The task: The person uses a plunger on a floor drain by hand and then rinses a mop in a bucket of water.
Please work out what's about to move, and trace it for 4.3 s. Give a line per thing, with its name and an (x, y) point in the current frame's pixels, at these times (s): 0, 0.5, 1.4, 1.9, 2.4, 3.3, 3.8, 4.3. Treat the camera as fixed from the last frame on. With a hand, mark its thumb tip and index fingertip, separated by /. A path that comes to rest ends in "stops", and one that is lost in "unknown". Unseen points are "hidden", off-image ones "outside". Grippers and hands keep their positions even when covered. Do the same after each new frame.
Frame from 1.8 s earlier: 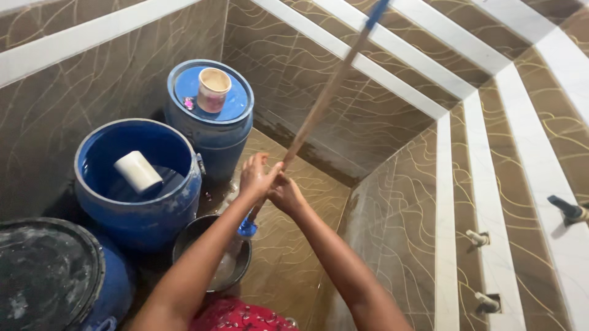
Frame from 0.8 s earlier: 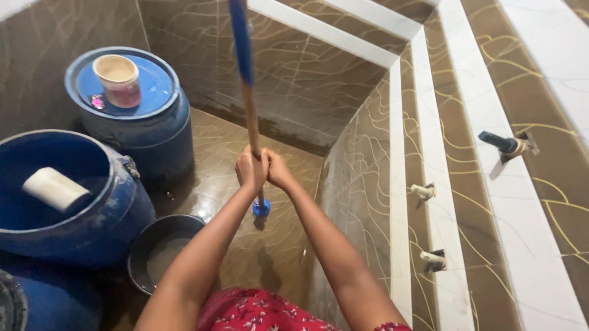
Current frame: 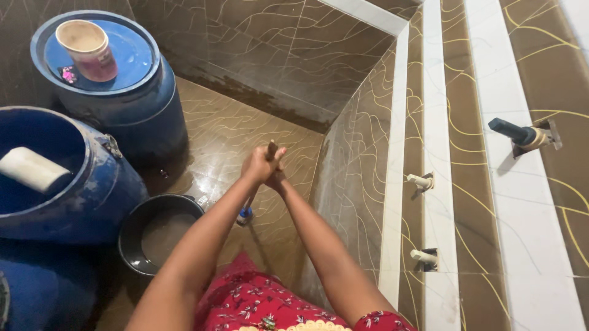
wooden-handled mop with blue socket: (260, 179) (249, 191) (242, 195) (241, 189) (229, 152) (195, 143) (196, 157) (197, 150)
left hand: (285, 151)/(278, 159) (271, 163)/(268, 173) (266, 169)/(264, 179) (266, 161)/(263, 170) (252, 107)/(243, 116) (219, 113)/(205, 117) (213, 132)/(210, 131) (215, 130)/(209, 133)
right hand: (248, 165)/(250, 161) (241, 177)/(242, 170) (239, 180)/(239, 166) (238, 167)/(240, 156) (224, 132)/(223, 123) (193, 120)/(189, 113) (183, 127)/(176, 122) (190, 141)/(190, 134)

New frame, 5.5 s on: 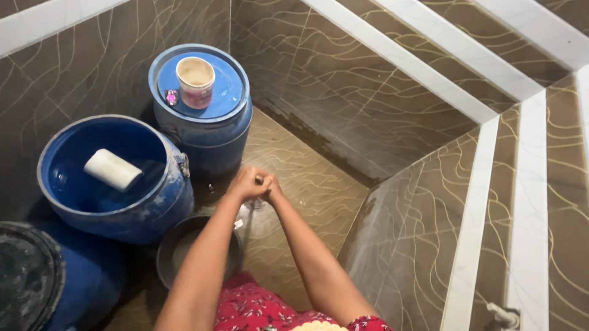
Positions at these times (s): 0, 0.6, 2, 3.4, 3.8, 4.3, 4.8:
wooden-handled mop with blue socket: (255, 195) (266, 187) (290, 204) (268, 190) (270, 198) (284, 213) (284, 173)
left hand: (271, 180)/(267, 177) (292, 164)/(283, 169) (311, 183)/(298, 191) (299, 200)/(292, 204) (306, 206)/(297, 212) (336, 209)/(326, 212) (339, 175)/(330, 180)
right hand: (249, 180)/(245, 171) (268, 161)/(266, 158) (288, 186)/(289, 184) (267, 192)/(271, 190) (281, 191)/(270, 194) (310, 195)/(292, 197) (299, 172)/(292, 173)

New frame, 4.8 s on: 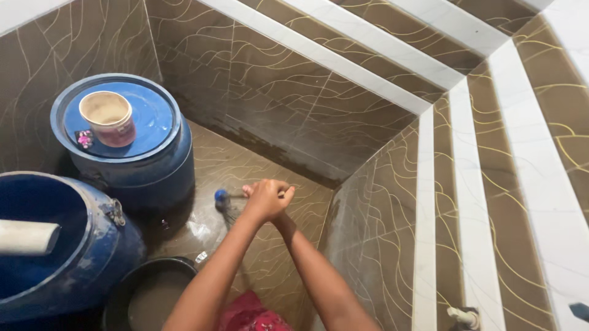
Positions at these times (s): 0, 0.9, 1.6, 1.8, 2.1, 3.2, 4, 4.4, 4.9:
wooden-handled mop with blue socket: (237, 196) (225, 166) (218, 160) (217, 139) (210, 156) (231, 159) (238, 156) (230, 144) (232, 143)
left hand: (292, 192)/(284, 197) (264, 176)/(260, 182) (254, 137)/(246, 145) (253, 127)/(239, 135) (241, 151)/(229, 161) (263, 128)/(248, 146) (262, 153)/(256, 162) (262, 132)/(255, 141) (263, 132)/(253, 141)
right hand: (255, 191)/(250, 192) (231, 185)/(236, 186) (227, 156)/(226, 151) (224, 148)/(224, 145) (214, 170)/(213, 164) (232, 156)/(232, 152) (235, 160)/(233, 163) (230, 145)/(232, 148) (231, 141)/(235, 143)

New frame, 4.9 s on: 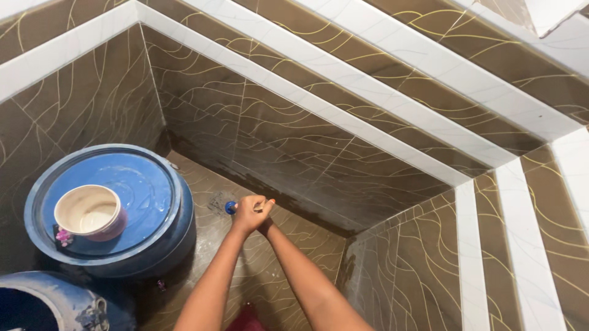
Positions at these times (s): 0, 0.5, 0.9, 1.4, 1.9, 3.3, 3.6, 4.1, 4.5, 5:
wooden-handled mop with blue socket: (237, 208) (245, 206) (241, 172) (231, 182) (236, 188) (198, 151) (186, 132) (192, 141) (195, 151) (199, 160)
left hand: (273, 201)/(261, 210) (286, 203)/(271, 210) (293, 163)/(274, 174) (272, 186)/(264, 192) (283, 178)/(275, 185) (252, 147)/(248, 153) (236, 118)/(233, 125) (237, 130)/(233, 137) (246, 133)/(243, 139) (248, 144)/(244, 149)
right hand: (236, 202)/(240, 203) (245, 202)/(251, 203) (246, 168)/(251, 172) (233, 193)/(241, 193) (238, 187)/(253, 193) (214, 154)/(221, 163) (201, 133)/(204, 143) (199, 143)/(207, 150) (206, 146)/(214, 157) (213, 152)/(220, 159)

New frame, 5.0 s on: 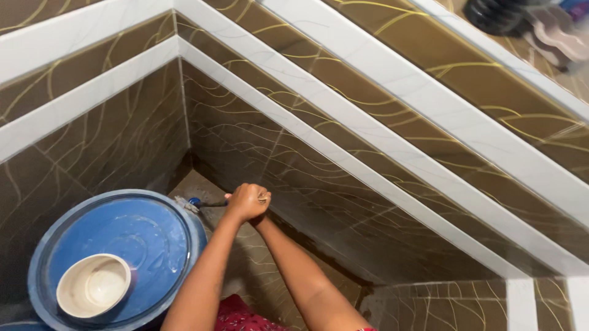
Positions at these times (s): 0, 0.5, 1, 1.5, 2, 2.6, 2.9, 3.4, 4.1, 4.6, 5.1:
wooden-handled mop with blue socket: (215, 204) (221, 239) (242, 191) (218, 194) (222, 212) (254, 231) (241, 254) (228, 204) (219, 202) (248, 226) (262, 246)
left hand: (269, 195)/(264, 199) (279, 218)/(263, 222) (275, 190)/(262, 196) (264, 208)/(250, 210) (270, 215)/(257, 218) (281, 233)/(265, 238) (280, 228)/(266, 234) (271, 183)/(255, 200) (255, 206)/(243, 214) (271, 225)/(260, 235) (279, 228)/(266, 238)
right hand: (230, 193)/(237, 199) (238, 217)/(239, 204) (228, 194)/(226, 185) (237, 188)/(224, 184) (233, 206)/(231, 207) (236, 231)/(232, 224) (234, 232)/(233, 221) (237, 191)/(233, 191) (218, 207)/(214, 202) (235, 228)/(233, 225) (249, 236)/(247, 231)

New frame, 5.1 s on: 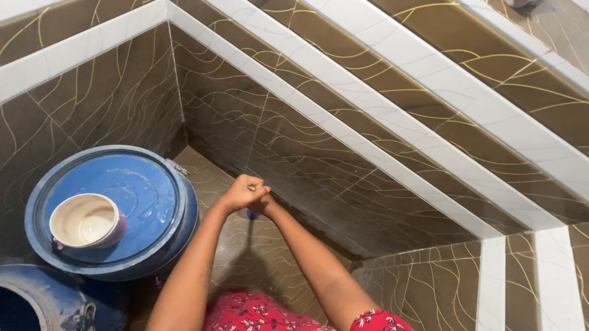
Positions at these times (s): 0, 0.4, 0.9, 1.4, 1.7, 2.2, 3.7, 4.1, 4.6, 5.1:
wooden-handled mop with blue socket: (251, 208) (235, 184) (211, 164) (228, 187) (213, 203) (215, 216) (240, 191) (242, 211) (247, 211) (248, 198)
left hand: (267, 189)/(255, 197) (238, 145)/(227, 160) (254, 167)/(242, 173) (253, 182)/(238, 188) (260, 195)/(247, 200) (267, 206)/(251, 209) (258, 176)/(248, 188) (268, 182)/(254, 192) (279, 167)/(270, 174) (289, 193)/(276, 202)
right hand: (240, 200)/(239, 197) (219, 170)/(222, 161) (221, 163)/(217, 161) (216, 186)/(213, 178) (226, 193)/(219, 187) (228, 208)/(227, 198) (223, 188)/(227, 188) (232, 197)/(234, 193) (241, 174)/(251, 176) (257, 188)/(258, 188)

